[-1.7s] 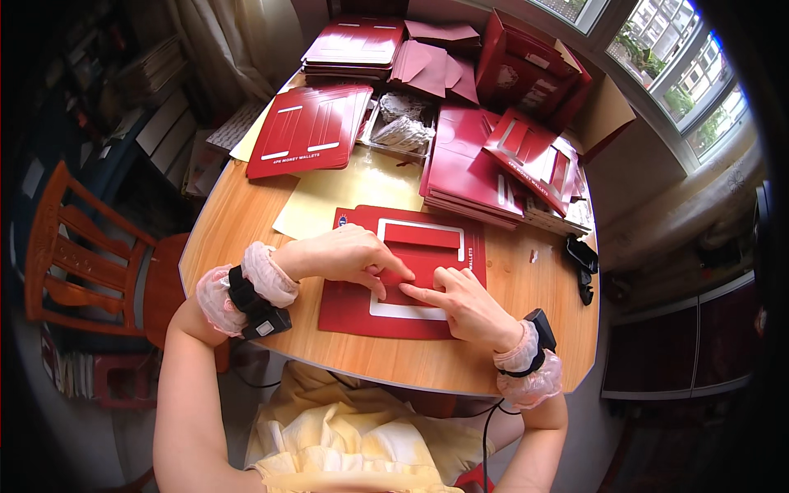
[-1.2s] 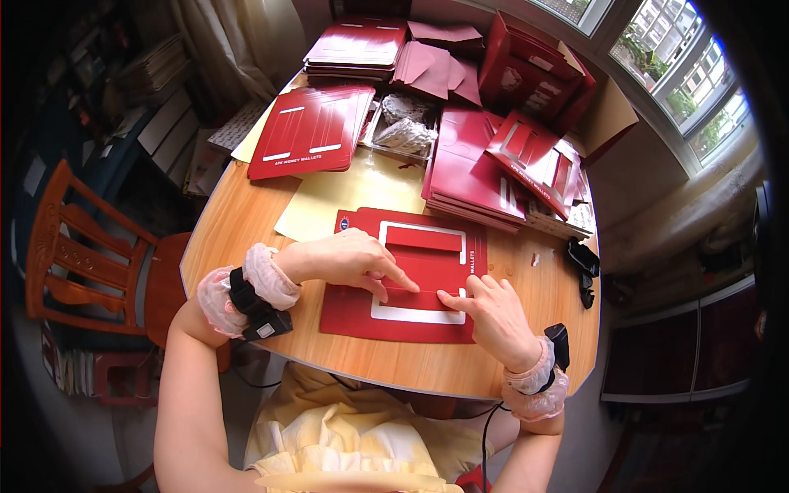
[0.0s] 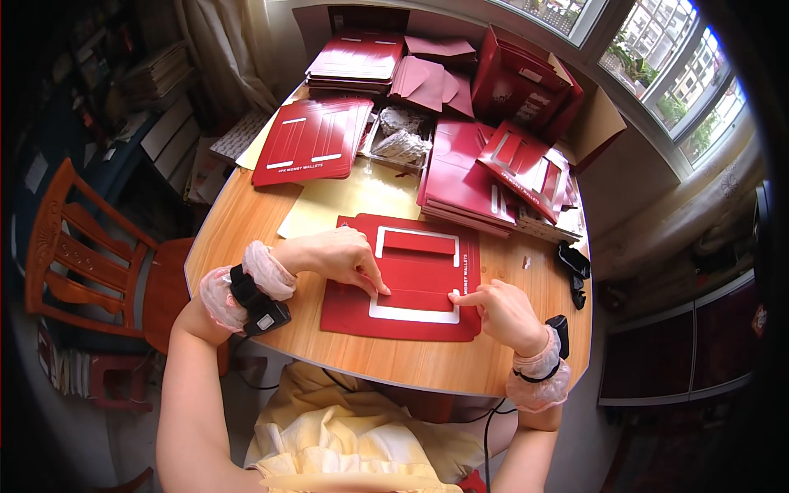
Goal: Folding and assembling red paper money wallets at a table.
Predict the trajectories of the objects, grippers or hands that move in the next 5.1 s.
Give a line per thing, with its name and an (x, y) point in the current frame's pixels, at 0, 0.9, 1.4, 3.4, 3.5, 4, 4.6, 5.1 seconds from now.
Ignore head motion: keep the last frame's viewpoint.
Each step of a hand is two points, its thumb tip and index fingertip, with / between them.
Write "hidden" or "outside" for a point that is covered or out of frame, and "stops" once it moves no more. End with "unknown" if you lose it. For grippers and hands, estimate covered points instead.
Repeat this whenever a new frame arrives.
left hand: (372, 298)/(384, 290) (398, 296)/(387, 278) (388, 296)/(374, 277) (388, 299)/(415, 271) (388, 296)/(413, 272) (372, 225)/(358, 213) (369, 214)/(354, 200) (369, 207)/(362, 200)
right hand: (479, 315)/(458, 301) (441, 321)/(412, 289) (466, 312)/(446, 297) (419, 323)/(437, 268) (421, 321)/(437, 266) (445, 274)/(450, 240) (448, 276)/(448, 240) (455, 276)/(453, 246)

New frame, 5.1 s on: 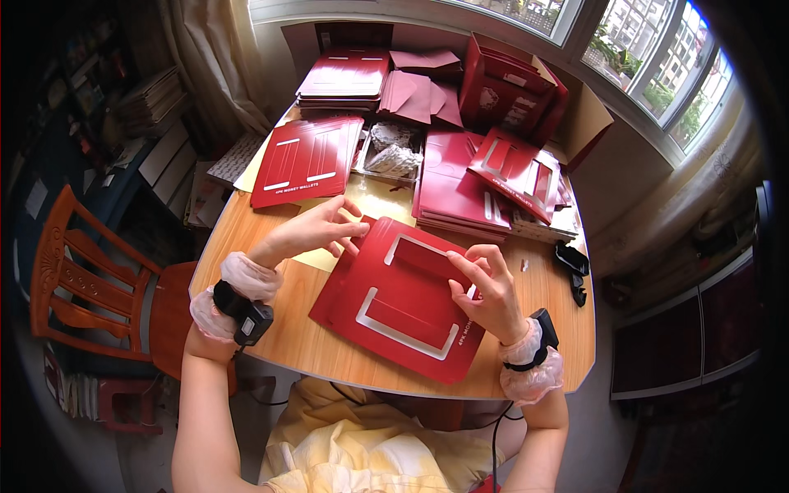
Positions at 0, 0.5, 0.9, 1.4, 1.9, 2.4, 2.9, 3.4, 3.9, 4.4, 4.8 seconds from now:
red die-cut money wallet card with two slotted flaps: (408, 297) (415, 263) (423, 197) (449, 254) (461, 239) (454, 232) (455, 232) (455, 233) (455, 238) (455, 231) (463, 233)
left hand: (365, 223)/(358, 217) (370, 220)/(367, 189) (351, 195)/(337, 169) (378, 237)/(377, 198) (390, 260)/(388, 194) (397, 272)/(408, 216) (402, 277)/(415, 221) (409, 292)/(422, 251) (409, 289)/(423, 255) (405, 281)/(416, 245) (407, 270)/(414, 250)
right hand: (453, 284)/(449, 256) (475, 256)/(489, 223) (501, 235)/(505, 226) (536, 228)/(526, 221) (532, 230)/(533, 222) (518, 232)/(523, 224) (421, 287)/(429, 258) (421, 291)/(431, 272) (419, 289)/(425, 266) (421, 284)/(425, 259) (421, 275)/(425, 253)

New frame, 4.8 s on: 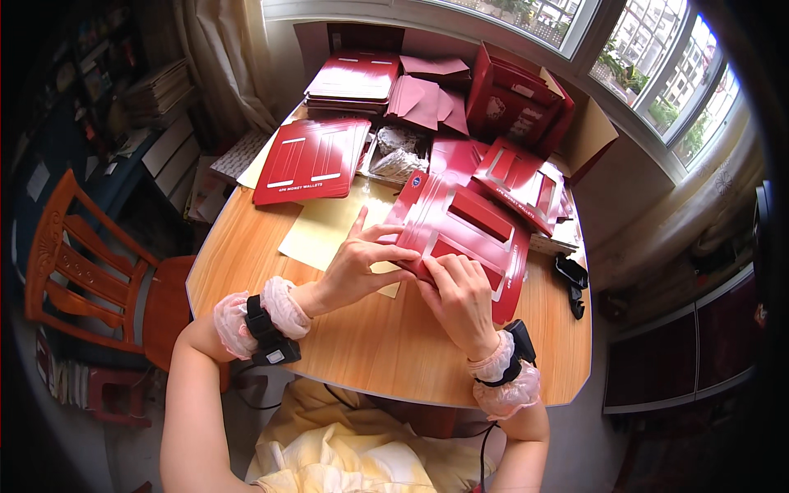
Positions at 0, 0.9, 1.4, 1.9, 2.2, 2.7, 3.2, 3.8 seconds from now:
red die-cut money wallet card with two slotted flaps: (466, 242) (451, 239) (450, 239) (444, 233) (436, 239) (432, 232) (429, 227) (416, 224)
left hand: (409, 277)/(417, 257) (407, 292)/(416, 260) (407, 284)/(413, 262) (397, 283)/(401, 262) (408, 295)/(415, 277) (405, 286)/(409, 273) (401, 277)/(406, 259) (403, 284)/(411, 266)
right hand: (422, 282)/(428, 260) (415, 285)/(420, 262) (417, 283)/(422, 262) (432, 293)/(441, 273) (422, 299)/(431, 282) (424, 291)/(428, 273) (428, 287)/(436, 270) (438, 294)/(446, 270)

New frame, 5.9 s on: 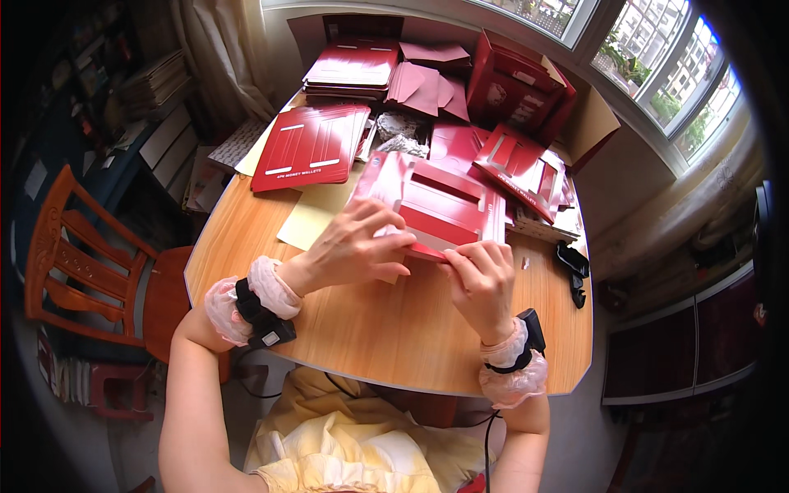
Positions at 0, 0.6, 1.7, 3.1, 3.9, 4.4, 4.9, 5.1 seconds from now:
red die-cut money wallet card with two slotted flaps: (432, 207) (435, 205) (442, 211) (432, 198) stops
left hand: (405, 269)/(414, 239) (398, 258)/(404, 237) (404, 265)/(406, 250) (385, 240)/(395, 235) (387, 237)/(393, 215) (381, 230)/(389, 213) (381, 237)/(394, 220) (385, 232)/(389, 222)
right hand: (445, 264)/(449, 256) (456, 263)/(460, 257) (436, 269)/(439, 258) (459, 261)/(463, 255) (483, 253)/(486, 246) (476, 252)/(482, 245) stops

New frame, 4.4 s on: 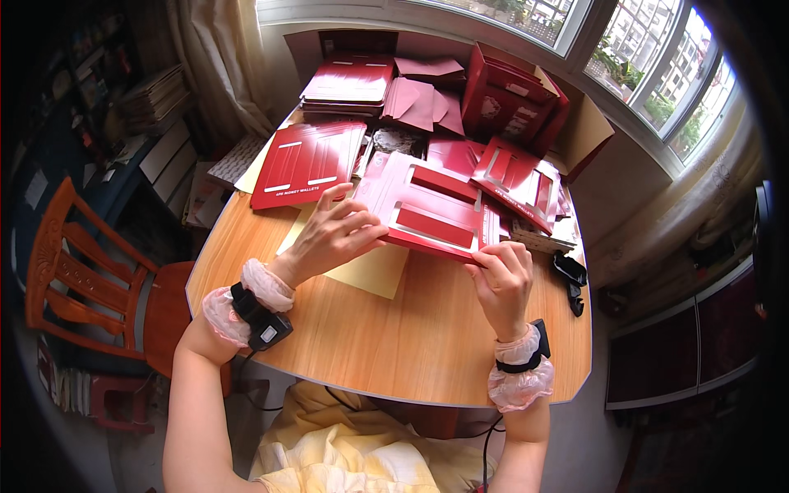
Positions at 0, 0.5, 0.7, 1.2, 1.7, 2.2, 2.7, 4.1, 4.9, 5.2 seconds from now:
red die-cut money wallet card with two slotted flaps: (432, 206) (431, 208) (427, 210) (429, 211) (426, 218) (415, 232) (407, 245) (476, 191) (445, 204) (440, 210)
left hand: (378, 246)/(386, 229) (378, 252)/(391, 236) (382, 248)/(386, 238) (382, 251)/(390, 242) (353, 194)/(361, 192) (354, 203)/(350, 183) (360, 212)/(359, 178) (345, 181)/(351, 172) (382, 236)/(389, 210) (378, 232)/(386, 229)
right hand: (472, 266)/(478, 259) (472, 267)/(477, 262) (470, 268)/(474, 260) (466, 268)/(466, 259) (469, 269)/(469, 260) (446, 288)/(447, 281) (456, 285)/(458, 277) (529, 234)/(534, 223) (499, 245)/(500, 236) (486, 262)/(500, 225)

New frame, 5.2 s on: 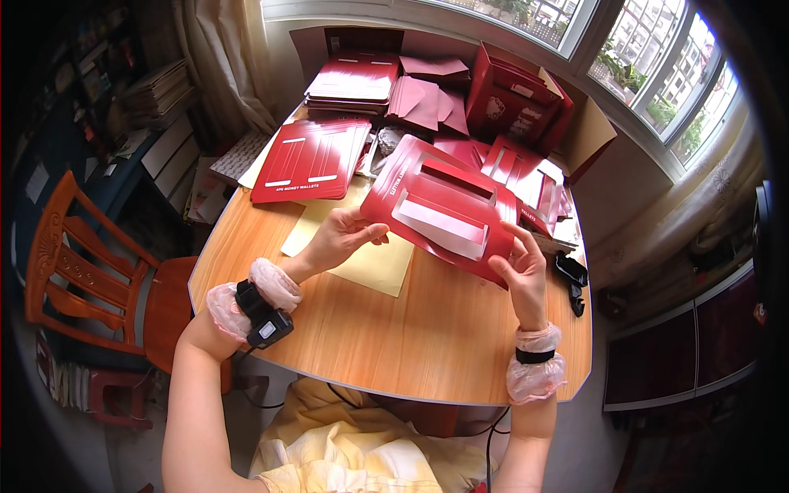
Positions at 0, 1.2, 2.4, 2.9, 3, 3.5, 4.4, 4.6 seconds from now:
red die-cut money wallet card with two slotted flaps: (444, 207) (439, 210) (434, 210) (442, 208) (448, 218) (456, 235) stops
left hand: (382, 229)/(390, 225) (393, 243)/(396, 241) (394, 242)/(399, 231) (402, 250)/(408, 234) (405, 258)/(412, 241) (411, 267)/(417, 252) (407, 265)/(413, 242) (408, 263)/(412, 242)
right hand: (490, 260)/(504, 223) (475, 270)/(490, 230) (457, 270)/(495, 221) (439, 277)/(452, 249) (424, 280)/(434, 255) stops

